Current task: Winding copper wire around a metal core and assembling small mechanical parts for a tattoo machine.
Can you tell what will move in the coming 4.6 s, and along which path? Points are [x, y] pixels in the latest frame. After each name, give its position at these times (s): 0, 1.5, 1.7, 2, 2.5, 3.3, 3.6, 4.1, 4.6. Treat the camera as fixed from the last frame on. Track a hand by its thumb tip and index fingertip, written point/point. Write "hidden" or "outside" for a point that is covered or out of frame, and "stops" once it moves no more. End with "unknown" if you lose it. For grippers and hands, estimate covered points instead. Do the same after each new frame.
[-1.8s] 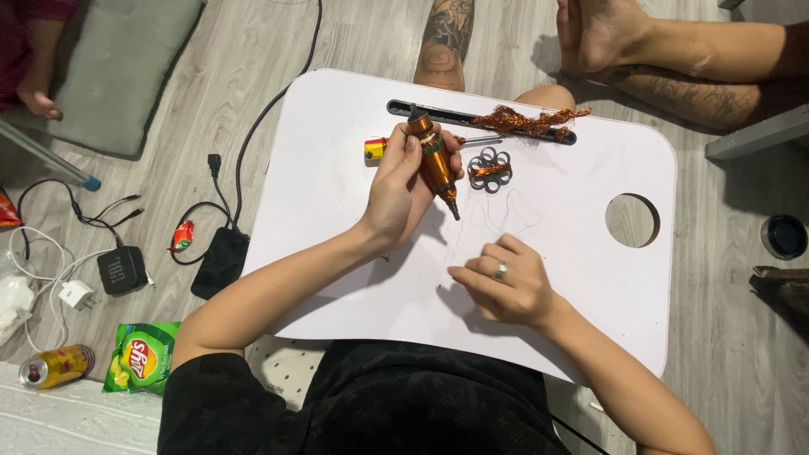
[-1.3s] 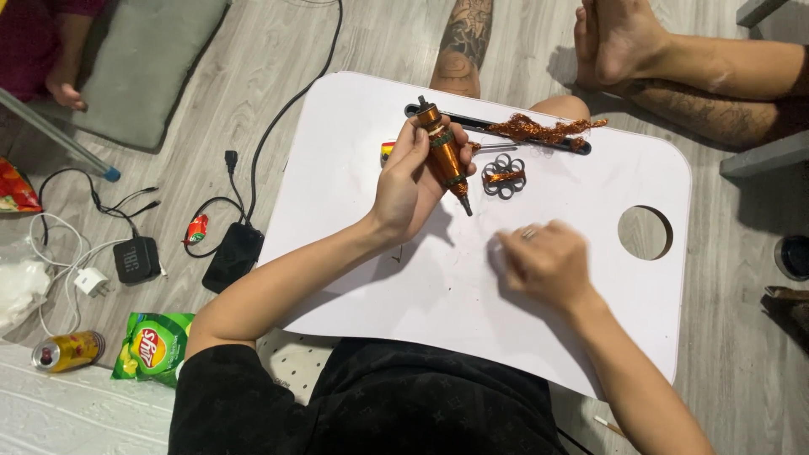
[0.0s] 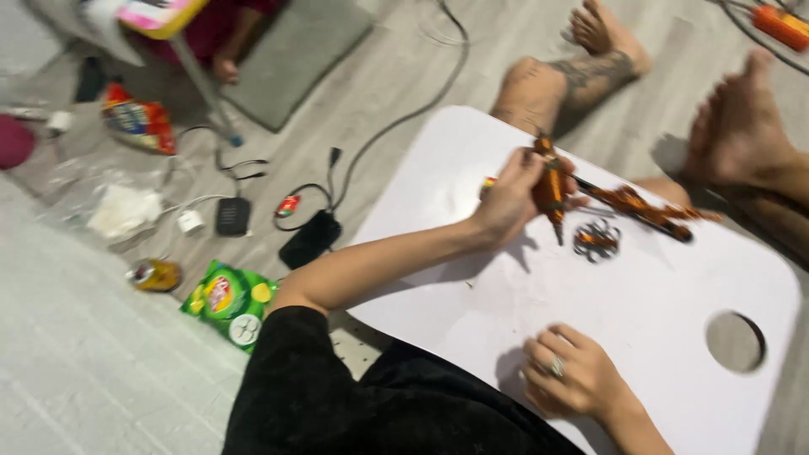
copper-wound metal core: [550, 185] [529, 266] [527, 266] [526, 266] [522, 270] [527, 275] [534, 279] [542, 271] [567, 266]
thin copper wire strand: hidden [475, 347] [475, 347] [475, 347] [475, 347] [468, 338] [505, 338] [530, 337] [522, 340]
left hand: [538, 156]/[552, 154] [550, 275]/[538, 281] [549, 279]/[536, 281] [545, 275]/[534, 279] [541, 282]/[533, 281] [542, 289]/[537, 289] [552, 293]/[551, 296] [559, 283]/[554, 283] [587, 268]/[580, 269]
right hand: [521, 374]/[527, 372] [631, 328]/[616, 347] [600, 302]/[590, 311] [572, 295]/[582, 262] [561, 304]/[561, 269] [571, 295]/[568, 282] [575, 296]/[573, 293] [595, 303]/[596, 291] [589, 296]/[586, 281]

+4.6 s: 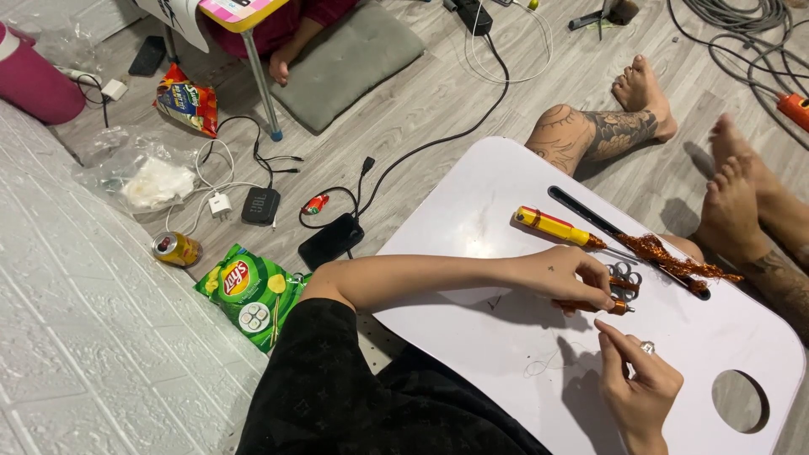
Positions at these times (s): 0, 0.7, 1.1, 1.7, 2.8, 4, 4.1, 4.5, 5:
copper-wound metal core: [587, 303] [575, 312] [565, 340] [592, 315] [602, 342] [586, 330] [577, 349] [563, 353] [577, 286]
thin copper wire strand: [562, 351] [605, 350] [654, 313] [603, 322] hidden hidden hidden [694, 322] [667, 321]
left hand: [607, 307]/[599, 309] [594, 314]/[596, 307] [581, 353]/[595, 323] [605, 317]/[613, 314] [605, 357]/[615, 349] [599, 332]/[614, 310] [590, 354]/[606, 325] [573, 365]/[578, 360] [610, 266]/[613, 274]
right hand: [603, 337]/[601, 322] [601, 335]/[595, 330] [611, 328]/[613, 325] [608, 340]/[605, 335] [627, 362]/[621, 338] [619, 348]/[608, 344] [618, 338]/[611, 348] [647, 337]/[656, 367] [608, 344]/[603, 355]

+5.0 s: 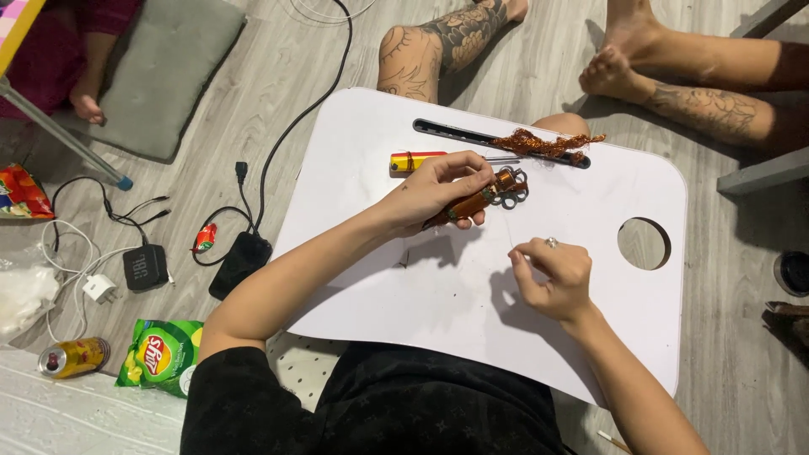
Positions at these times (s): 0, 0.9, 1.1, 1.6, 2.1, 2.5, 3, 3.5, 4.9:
copper-wound metal core: [465, 206] [476, 265] [480, 240] [480, 214] [478, 291] [477, 235] [452, 196] [448, 209] [451, 210]
thin copper wire strand: [509, 236] [512, 234] [521, 222] [518, 232] [515, 253] [532, 231] [524, 225] [508, 222] [507, 222]
left hand: [485, 174]/[493, 180] [482, 281]/[496, 264] [490, 247]/[501, 240] [487, 205]/[503, 164] [483, 305]/[501, 294] [488, 233]/[496, 229] [465, 206]/[470, 187] [459, 209]/[473, 188] [456, 204]/[461, 173]
right hand: [515, 247]/[515, 258] [523, 218]/[559, 247] [534, 221]/[566, 250] [517, 249]/[514, 261] [524, 245]/[536, 258] [548, 234]/[561, 252] [565, 249]/[574, 276] [529, 216]/[537, 241] [522, 239]/[521, 235]

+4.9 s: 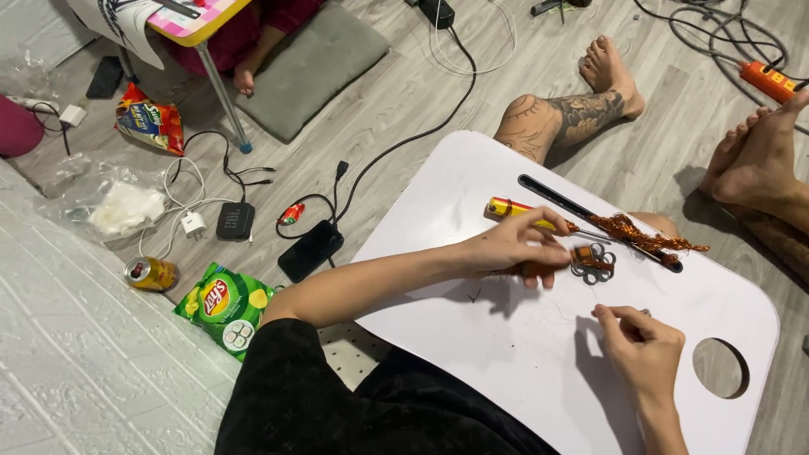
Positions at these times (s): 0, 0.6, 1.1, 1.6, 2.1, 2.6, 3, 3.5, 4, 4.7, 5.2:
copper-wound metal core: [551, 263] [538, 321] [553, 268] [558, 272] [549, 342] [561, 308] [562, 261] [554, 334] [556, 282] [548, 338] [555, 303]
thin copper wire strand: [590, 294] [591, 317] [591, 302] [580, 301] [590, 313] [607, 309] [604, 296] [591, 318] [599, 307] [583, 321] [598, 327]
left hand: [561, 259]/[568, 233] [544, 339]/[557, 325] [567, 277]/[583, 276] [565, 289]/[592, 276] [543, 367]/[582, 301] [565, 331]/[580, 314] [569, 274]/[586, 274] [550, 348]/[592, 291] [565, 299]/[575, 292] [546, 350]/[564, 334] [563, 325]/[576, 312]
right hand: [601, 316]/[601, 312] [614, 304]/[628, 329] [592, 325]/[584, 328] [582, 325]/[574, 331] [599, 311]/[607, 321] [620, 313]/[636, 331] [607, 319]/[606, 327] [604, 312]/[608, 317] [608, 325]/[611, 331] [597, 312]/[602, 321] [600, 324]/[606, 333]

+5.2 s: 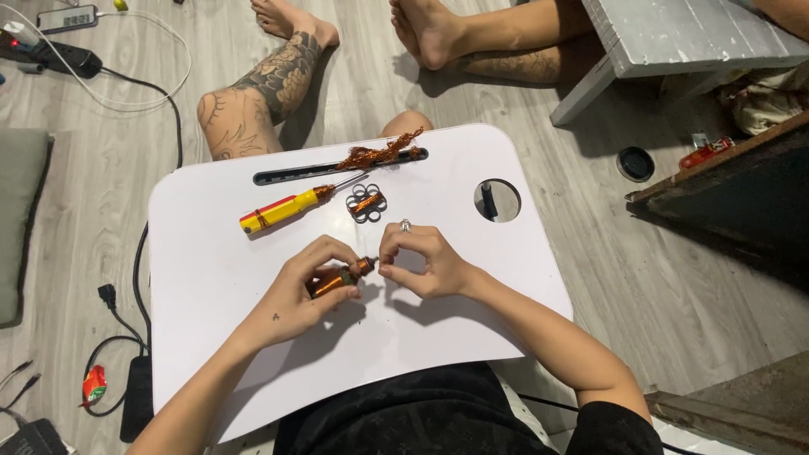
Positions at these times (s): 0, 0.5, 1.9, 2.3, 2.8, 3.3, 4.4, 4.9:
copper-wound metal core: [339, 278] [348, 279] [323, 272] [317, 269] [319, 264] [315, 261] [317, 259] [329, 265]
thin copper wire strand: [378, 270] [369, 248] [347, 285] [358, 264] [357, 265] [360, 264] [355, 269] [354, 284]
left hand: [358, 290]/[360, 270] [351, 288]/[349, 241] [328, 268]/[335, 264] [337, 278]/[319, 241] [335, 276]/[322, 244] [334, 278]/[316, 242] [335, 269]/[319, 244] [345, 273]/[332, 250]
right hand: [377, 268]/[388, 270] [377, 259]/[372, 260] [362, 291]/[356, 295] [374, 275]/[369, 277] [370, 272]/[367, 274] [374, 271]/[373, 272] [365, 284]/[368, 288] [358, 287]/[360, 288]

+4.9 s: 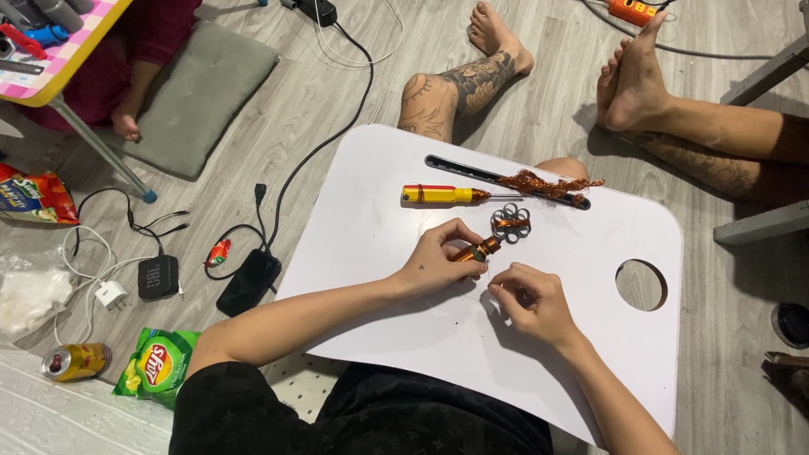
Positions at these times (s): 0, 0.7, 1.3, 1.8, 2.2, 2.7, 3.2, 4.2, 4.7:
copper-wound metal core: [470, 254] [469, 254] [476, 259] [476, 266] [478, 264] [477, 252] [483, 264] [481, 297] [487, 295]
thin copper wire strand: [487, 281] [488, 277] [497, 268] hidden hidden hidden hidden hidden hidden
left hand: [483, 268]/[478, 243] [485, 267]/[480, 242] [492, 274]/[487, 250] [494, 283]/[491, 247] [494, 280]/[491, 247] [485, 270]/[491, 242] [486, 279]/[498, 255] [481, 318]/[492, 297] [483, 305]/[503, 288]
right hand: [490, 285]/[491, 288] [493, 283]/[490, 286] [508, 267]/[497, 268] [510, 269]/[497, 271] [509, 274]/[498, 274] [508, 271]/[501, 273] [514, 273]/[513, 270] [508, 290]/[507, 284] [507, 297]/[509, 289]

